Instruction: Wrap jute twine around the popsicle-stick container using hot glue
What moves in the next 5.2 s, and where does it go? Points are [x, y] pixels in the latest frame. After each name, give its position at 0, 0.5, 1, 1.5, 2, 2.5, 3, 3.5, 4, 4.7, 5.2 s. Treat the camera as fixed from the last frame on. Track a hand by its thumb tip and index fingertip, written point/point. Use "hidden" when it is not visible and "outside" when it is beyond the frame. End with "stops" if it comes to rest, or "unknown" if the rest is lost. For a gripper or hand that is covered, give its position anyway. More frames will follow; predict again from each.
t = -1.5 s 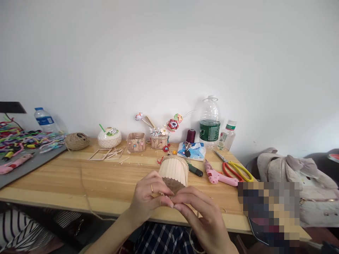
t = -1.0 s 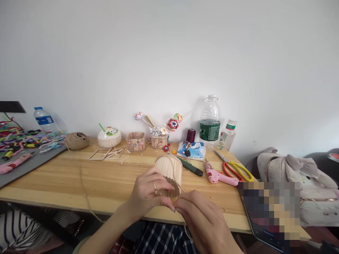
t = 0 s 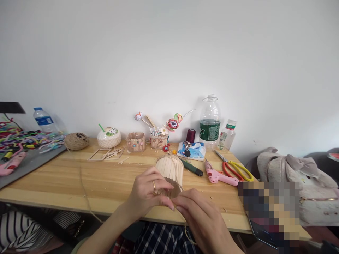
popsicle-stick container: [169, 175] [169, 176] [170, 176] [168, 177] [167, 176] [172, 188] [172, 190] [171, 184] [172, 177] [182, 182] [184, 183]
pink hot glue gun: [218, 176] [218, 176] [218, 176] [218, 176] [218, 176] [218, 176] [218, 176] [218, 176] [212, 173] [232, 197] [221, 200]
jute twine strand: [176, 205] [176, 201] [180, 201] [189, 205] [188, 214] [181, 185] [182, 186] [183, 206] [183, 203] [197, 210] [202, 209]
left hand: [178, 211]/[174, 190] [176, 219]/[171, 184] [177, 217]/[170, 185] [158, 171]/[163, 170] [167, 163]/[167, 152] [175, 180]/[173, 165] [172, 184]/[175, 172] [170, 203]/[178, 174] [170, 196]/[179, 172] [182, 184]/[181, 166] [188, 184]/[186, 165]
right hand: [180, 206]/[171, 205] [180, 212]/[171, 214] [181, 209]/[176, 219] [211, 198]/[212, 219] [178, 174]/[179, 168] [182, 185]/[183, 184] [188, 185]/[184, 192] [201, 181]/[198, 184] [224, 174]/[218, 177] [220, 199]/[217, 197] [212, 204]/[218, 209]

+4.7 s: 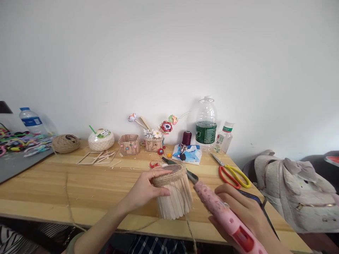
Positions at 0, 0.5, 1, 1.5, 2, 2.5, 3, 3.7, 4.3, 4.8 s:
popsicle-stick container: [173, 192] [176, 192] [176, 192] [176, 192] [175, 192] [174, 192] [173, 192] [172, 192] [169, 189] [166, 191]
pink hot glue gun: [225, 215] [214, 218] [211, 219] [212, 219] [215, 219] [217, 211] [215, 212] [208, 190] [204, 180] [216, 187]
jute twine strand: [188, 224] [194, 224] [195, 225] [195, 226] [194, 226] [192, 222] [190, 222] [185, 219] [183, 213] [184, 208]
left hand: [173, 194]/[173, 172] [179, 194]/[178, 172] [180, 194]/[179, 172] [179, 194]/[178, 172] [177, 192]/[177, 172] [174, 192]/[174, 173] [172, 191]/[172, 172] [167, 190]/[168, 173] [164, 187]/[165, 170] [164, 186]/[166, 169]
right hand: [214, 211]/[210, 210] [205, 217]/[211, 223] [205, 215]/[212, 224] [207, 214]/[213, 224] [211, 209]/[217, 221] [210, 208]/[217, 215] [209, 209]/[216, 217] [207, 191]/[212, 197] [216, 184]/[209, 178] [180, 190]/[181, 197]

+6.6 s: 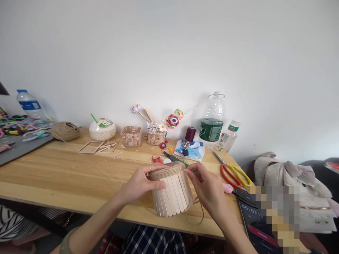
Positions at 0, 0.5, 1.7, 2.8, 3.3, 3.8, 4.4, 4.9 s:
popsicle-stick container: [170, 189] [170, 190] [168, 192] [162, 182] [143, 150] [161, 173] [166, 185] [169, 184]
pink hot glue gun: [227, 188] [227, 188] [227, 188] [227, 188] [227, 188] [209, 180] [212, 181] [233, 210]
jute twine strand: [186, 170] [184, 169] [183, 177] hidden hidden [146, 202] [159, 202] [164, 203]
left hand: [167, 185]/[170, 169] [164, 185]/[167, 169] [155, 181]/[164, 167] [155, 167]/[159, 157] [137, 140]/[136, 134] [151, 161]/[153, 150] [165, 183]/[168, 165] [170, 189]/[170, 163]
right hand: [188, 168]/[187, 174] [187, 168]/[187, 173] [180, 174]/[179, 170] unknown

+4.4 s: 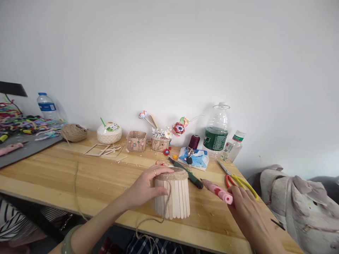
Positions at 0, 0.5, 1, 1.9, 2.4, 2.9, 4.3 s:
pink hot glue gun: [217, 192] [241, 222] [211, 220] [213, 219] [213, 215] [212, 211] [218, 187]
left hand: [171, 191]/[174, 172] [176, 197]/[175, 170] [177, 199]/[177, 172] [175, 198]/[175, 172] [174, 196]/[173, 172] [172, 195]/[171, 171] [166, 193]/[165, 170]
right hand: [232, 197]/[227, 195] [227, 212]/[227, 223] [208, 212]/[208, 225] [209, 211]/[212, 225] [208, 207]/[212, 222] [204, 206]/[205, 213] [225, 193]/[226, 195]

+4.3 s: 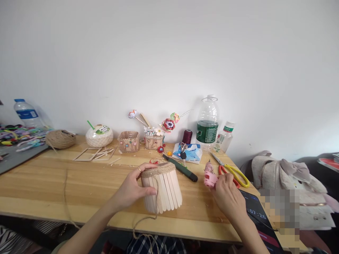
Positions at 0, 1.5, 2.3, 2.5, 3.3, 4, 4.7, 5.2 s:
popsicle-stick container: [162, 188] [163, 188] [161, 187] [160, 187] [158, 186] [153, 193] [150, 194] [149, 194]
pink hot glue gun: [211, 177] [210, 185] stops
jute twine strand: [156, 206] [177, 165] [175, 168] [175, 167] [170, 169] [168, 178] [169, 193] [162, 204]
left hand: [158, 190]/[156, 167] [162, 187]/[159, 169] [157, 186]/[155, 168] [156, 186]/[154, 168] [149, 187]/[150, 169] [146, 188]/[151, 170] [155, 190]/[155, 175] [151, 189]/[154, 171]
right hand: [218, 182]/[219, 184] [179, 161]/[178, 162] [179, 166]/[177, 170] [178, 165]/[176, 170] [171, 167]/[165, 161] [169, 178]/[166, 171] [172, 194]/[169, 181] [205, 193]/[199, 183]

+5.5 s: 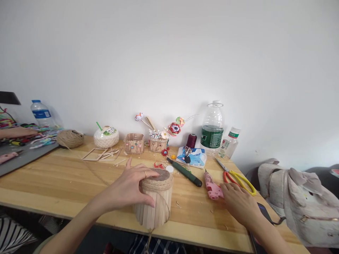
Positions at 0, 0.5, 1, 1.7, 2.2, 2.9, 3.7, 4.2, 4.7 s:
popsicle-stick container: [154, 198] [159, 192] [182, 200] [183, 201] [183, 201] [182, 201] [178, 197] [172, 187] [171, 188]
pink hot glue gun: [214, 189] [219, 188] [229, 218] [226, 218] [229, 214] [229, 206] [216, 185] [222, 191] [222, 191]
jute twine strand: [167, 210] [170, 205] [178, 234] [179, 234] [178, 234] [177, 234] [172, 229] [168, 221] [184, 188]
left hand: [155, 206]/[162, 176] [159, 193]/[161, 171] [181, 198]/[179, 176] [182, 201]/[179, 176] [180, 200]/[179, 177] [179, 200]/[176, 178] [174, 196]/[173, 177] [170, 186]/[170, 168] [171, 187]/[171, 169]
right hand: [233, 193]/[222, 190] [225, 193]/[220, 191] [217, 224]/[219, 223] [212, 223]/[219, 224] [217, 215]/[224, 224] [215, 206]/[225, 217] [219, 188]/[222, 191] [195, 190]/[199, 189] [184, 189]/[186, 199]

